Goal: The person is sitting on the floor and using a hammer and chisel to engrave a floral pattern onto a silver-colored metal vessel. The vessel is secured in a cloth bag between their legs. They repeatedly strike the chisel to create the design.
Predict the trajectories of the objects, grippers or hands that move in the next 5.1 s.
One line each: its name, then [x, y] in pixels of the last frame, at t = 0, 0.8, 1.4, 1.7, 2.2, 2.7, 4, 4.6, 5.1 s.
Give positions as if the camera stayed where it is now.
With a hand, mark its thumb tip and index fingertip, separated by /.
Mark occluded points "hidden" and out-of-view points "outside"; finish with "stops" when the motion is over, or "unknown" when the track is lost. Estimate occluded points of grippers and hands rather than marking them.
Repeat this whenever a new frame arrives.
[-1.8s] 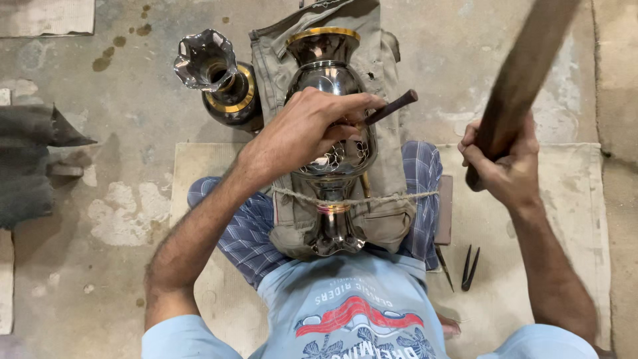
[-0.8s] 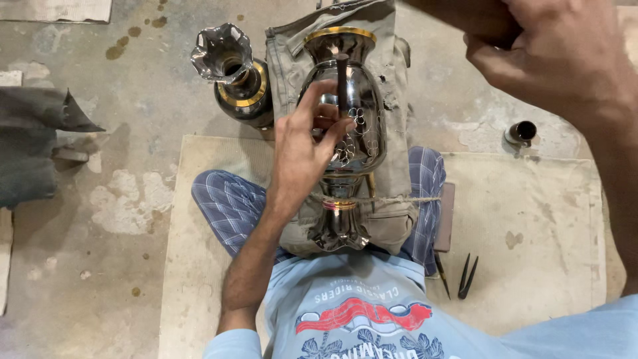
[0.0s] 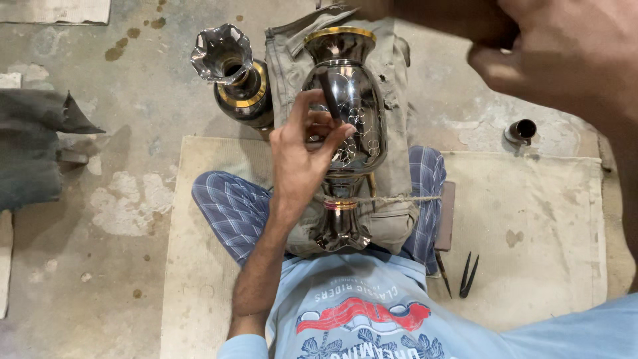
dark metal chisel: [332, 100] [397, 116] [402, 139] [400, 142] [404, 142] [397, 153] [368, 86] [330, 82] [330, 88]
wooden mallet stick: [439, 16] [461, 122] [525, 171] [455, 170] [426, 162] [446, 180] [465, 38] [440, 11] [403, 29]
left hand: [351, 128]/[329, 96] [365, 141]/[395, 104] [368, 151]/[396, 127] [365, 151]/[396, 130] [370, 150]/[405, 127] [354, 144]/[394, 138] [353, 122]/[362, 85] [345, 118]/[328, 81] [349, 117]/[327, 81]
right hand: [483, 52]/[466, 12] [476, 151]/[497, 131] [460, 174]/[474, 164] [449, 187]/[468, 166] [434, 205]/[446, 163] [449, 196]/[483, 178] [507, 82]/[496, 27] [486, 40]/outside [478, 51]/outside

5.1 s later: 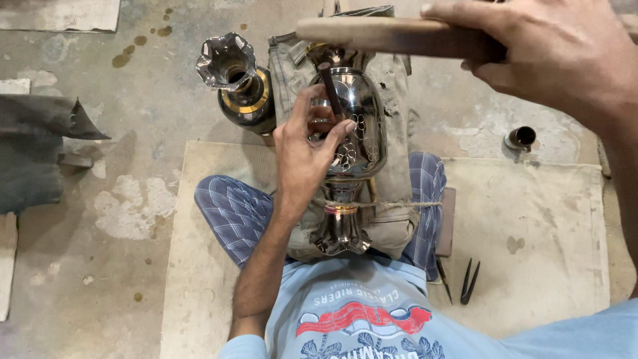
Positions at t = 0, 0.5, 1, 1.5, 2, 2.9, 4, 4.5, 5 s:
dark metal chisel: [332, 95] [334, 96] [340, 93] [349, 94] [358, 100] [346, 87] [389, 110] [395, 152] [397, 118]
wooden mallet stick: [404, 38] [386, 44] [370, 48] [386, 21] [399, 55] [480, 130] [476, 76] [451, 153] [453, 144]
left hand: [350, 123]/[329, 88] [350, 124]/[331, 91] [351, 124]/[336, 92] [355, 127]/[345, 88] [357, 132]/[351, 94] [347, 127]/[341, 78] [364, 141]/[384, 102] [362, 158]/[393, 138] [367, 141]/[398, 107]
right hand: [477, 60]/[437, 9] [473, 46]/[460, 18] [452, 53]/[405, 1] [471, 57]/[473, 17] [489, 67]/[454, 19] [402, 164]/[419, 154] [465, 139]/[484, 115] [467, 170]/[482, 165] [439, 188]/[461, 162]

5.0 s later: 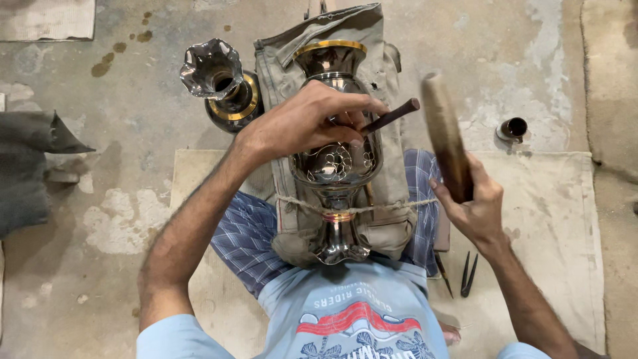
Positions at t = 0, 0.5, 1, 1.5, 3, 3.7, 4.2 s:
dark metal chisel: [390, 117] [397, 145] [397, 154] [397, 150] [364, 95] [339, 88] [365, 96]
wooden mallet stick: [446, 138] [453, 140] [480, 171] [519, 168] [525, 54] [416, 37] [483, 43]
left hand: [361, 141]/[390, 106] [363, 153]/[393, 129] [357, 153]/[392, 138] [361, 153]/[391, 133] [349, 131]/[357, 94] [347, 131]/[334, 87] [352, 134]/[359, 94]
right hand: [434, 183]/[454, 155] [449, 184]/[472, 149] [460, 182]/[487, 161] [464, 176]/[490, 159] [491, 99]/[505, 31] [489, 68]/[455, 10] [493, 92]/[485, 26]

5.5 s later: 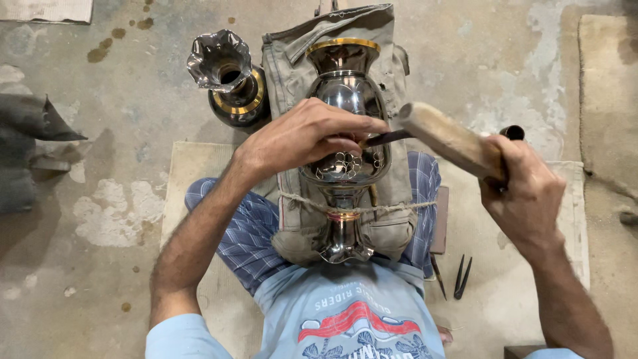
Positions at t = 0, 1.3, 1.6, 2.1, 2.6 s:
wooden mallet stick: [454, 143] [490, 140] [517, 156] [475, 146] [490, 122]
right hand: [481, 165]/[500, 144] [470, 181]/[494, 150] [474, 173]/[499, 154] [475, 167]/[505, 135] [486, 152]/[513, 117]

